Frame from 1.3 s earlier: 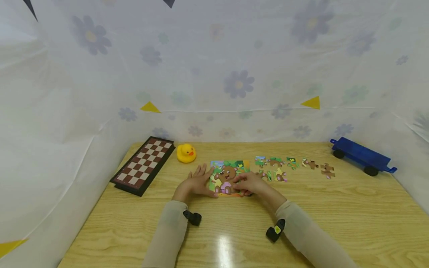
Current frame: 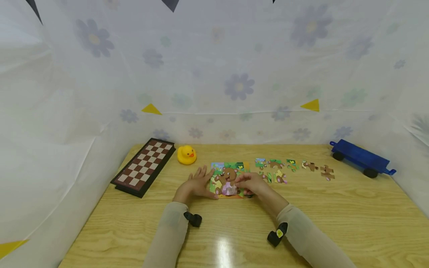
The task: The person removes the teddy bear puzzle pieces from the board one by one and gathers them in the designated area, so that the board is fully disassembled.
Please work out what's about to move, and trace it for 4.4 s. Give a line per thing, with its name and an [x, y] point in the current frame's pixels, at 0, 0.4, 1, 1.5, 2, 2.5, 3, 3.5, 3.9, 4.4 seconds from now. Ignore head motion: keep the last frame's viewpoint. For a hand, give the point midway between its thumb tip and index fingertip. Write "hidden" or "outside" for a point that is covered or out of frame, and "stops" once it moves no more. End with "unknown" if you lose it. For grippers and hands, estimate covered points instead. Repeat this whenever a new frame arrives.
pink and brown bear-belly puzzle piece: [231, 190] [233, 188] [246, 185] [276, 181] [296, 180] stops
right hand: [237, 184] [239, 182] [254, 178] [282, 175] [300, 175] [303, 175] [305, 175] [296, 172] [278, 174] [254, 179]

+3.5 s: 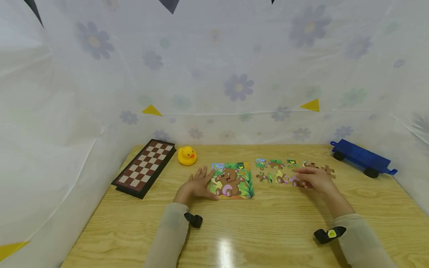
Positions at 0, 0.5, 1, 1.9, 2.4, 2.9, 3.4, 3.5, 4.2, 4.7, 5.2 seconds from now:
green leafy corner puzzle piece: [247, 191] [247, 191] [247, 191] [247, 191] [247, 191] [245, 191] [245, 190] [245, 189] [245, 189] [246, 187] [266, 182]
right hand: [296, 173] [278, 174] [255, 179] [244, 181] [244, 182] [244, 181] [244, 181] [244, 182] [246, 181] [250, 177] [270, 173]

